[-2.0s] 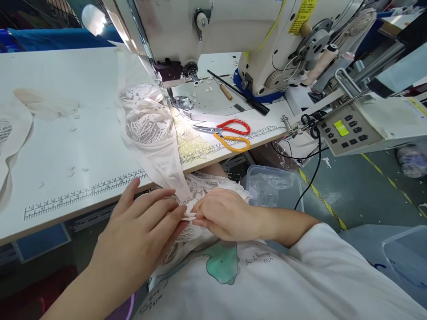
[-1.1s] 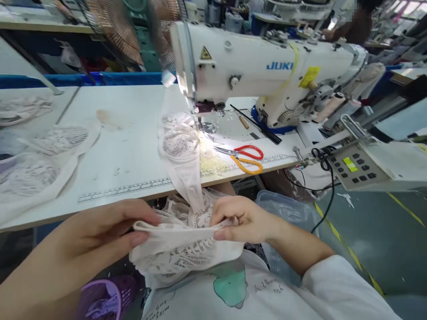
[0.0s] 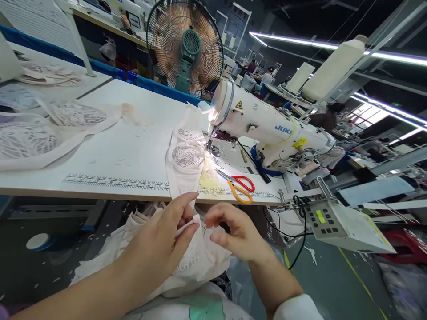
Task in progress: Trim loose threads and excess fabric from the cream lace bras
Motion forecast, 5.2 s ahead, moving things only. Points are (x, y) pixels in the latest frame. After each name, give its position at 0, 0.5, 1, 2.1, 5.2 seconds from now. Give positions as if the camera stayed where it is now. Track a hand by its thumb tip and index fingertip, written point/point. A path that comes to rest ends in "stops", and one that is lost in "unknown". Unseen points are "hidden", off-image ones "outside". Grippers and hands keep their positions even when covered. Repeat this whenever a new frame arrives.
red and orange handled scissors: (231, 180) (231, 180) (231, 180) (231, 180) (241, 182)
cream lace bra: (190, 256) (186, 252) (165, 250) (155, 244) (178, 229)
left hand: (190, 220)/(196, 197) (195, 219)/(198, 207) (176, 211)/(175, 213) (143, 208)/(138, 206) (176, 195)/(172, 203)
right hand: (209, 244)/(205, 229) (199, 218)/(202, 219) (173, 242)/(183, 218) (204, 242)/(194, 232) (249, 197)/(253, 194)

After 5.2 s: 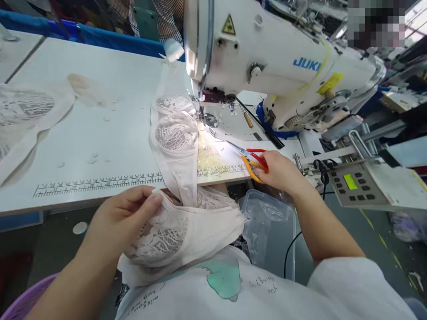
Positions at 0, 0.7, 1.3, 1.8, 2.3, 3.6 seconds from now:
red and orange handled scissors: (246, 154) (209, 191) (207, 215) (213, 213) (211, 215) (203, 235)
cream lace bra: (175, 233) (180, 240) (171, 243) (175, 245) (173, 245) (164, 256)
left hand: (162, 195)/(162, 202) (196, 213)/(187, 229) (189, 209)/(171, 224) (190, 209)/(178, 222) (190, 208)/(181, 222) (150, 226)/(149, 222)
right hand: (257, 172)/(261, 168) (187, 224)/(200, 201) (219, 253)/(223, 221) (214, 259)/(228, 219) (214, 258)/(227, 222) (193, 251)/(201, 233)

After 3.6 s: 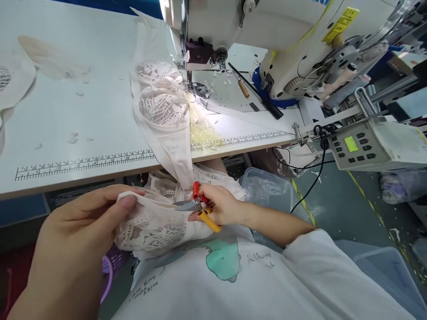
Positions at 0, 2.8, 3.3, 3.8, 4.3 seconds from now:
red and orange handled scissors: (199, 206) (208, 236) (206, 224) (213, 221) (206, 190)
cream lace bra: (160, 226) (156, 214) (160, 212) (164, 212) (166, 247)
right hand: (191, 221)/(197, 205) (206, 215)/(207, 216) (197, 218)/(196, 209) (199, 215)/(204, 213) (189, 229)/(197, 216)

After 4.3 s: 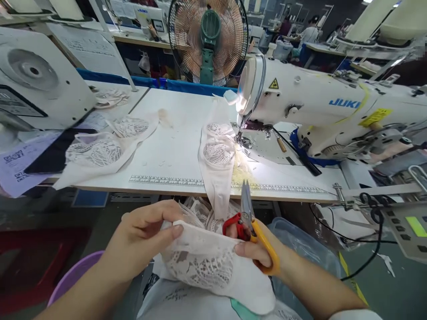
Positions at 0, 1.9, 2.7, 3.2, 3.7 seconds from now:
red and orange handled scissors: (249, 224) (263, 262) (258, 278) (298, 263) (283, 217)
cream lace bra: (207, 264) (208, 280) (207, 269) (226, 239) (243, 243)
left hand: (183, 223)/(184, 232) (179, 277)/(158, 296) (200, 243)/(176, 263) unknown
right hand: (234, 252)/(236, 245) (244, 286)/(253, 273) (243, 284)/(249, 275) (273, 283)/(279, 266) (278, 225)/(285, 226)

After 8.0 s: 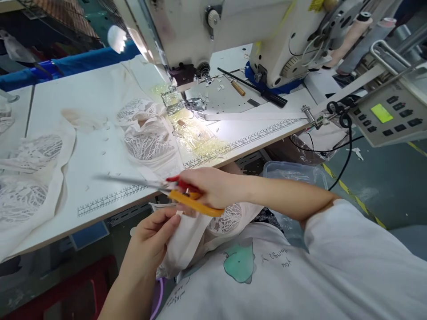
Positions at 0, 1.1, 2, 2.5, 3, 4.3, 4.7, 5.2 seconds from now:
red and orange handled scissors: (170, 190) (209, 206) (256, 165) (210, 211) (229, 215) (230, 186) (238, 195) (234, 200)
cream lace bra: (183, 242) (174, 246) (191, 233) (194, 243) (180, 250) (196, 230) (193, 231) (193, 234)
left hand: (182, 214)/(182, 213) (175, 225)/(176, 229) (180, 224)/(179, 219) (191, 232)/(198, 229) (147, 228)/(151, 227) (195, 191)/(194, 207) (192, 195)/(194, 210) (192, 204)/(186, 220)
right hand: (182, 212)/(189, 196) (206, 232)/(223, 216) (247, 173)/(249, 170) (213, 223)/(206, 216) (228, 226)/(223, 220) (243, 209)/(237, 201) (254, 216)/(249, 209) (253, 207)/(257, 209)

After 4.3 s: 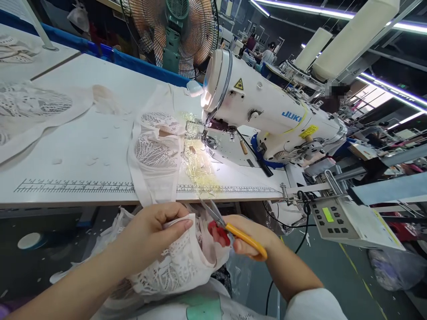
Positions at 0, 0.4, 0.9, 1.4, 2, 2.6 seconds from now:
red and orange handled scissors: (223, 227) (224, 239) (220, 242) (212, 238) (207, 236) (217, 223)
cream lace bra: (175, 262) (173, 262) (169, 266) (168, 264) (165, 268) (162, 271)
left hand: (192, 218)/(181, 234) (189, 221)/(181, 238) (182, 231)/(168, 247) (188, 228)/(170, 241) (190, 225)/(168, 233) (182, 224)/(163, 239)
right hand: (236, 253)/(221, 244) (239, 266)/(226, 258) (242, 255)/(234, 262) (207, 278)/(223, 245) (201, 277)/(219, 250) (210, 252)/(222, 240)

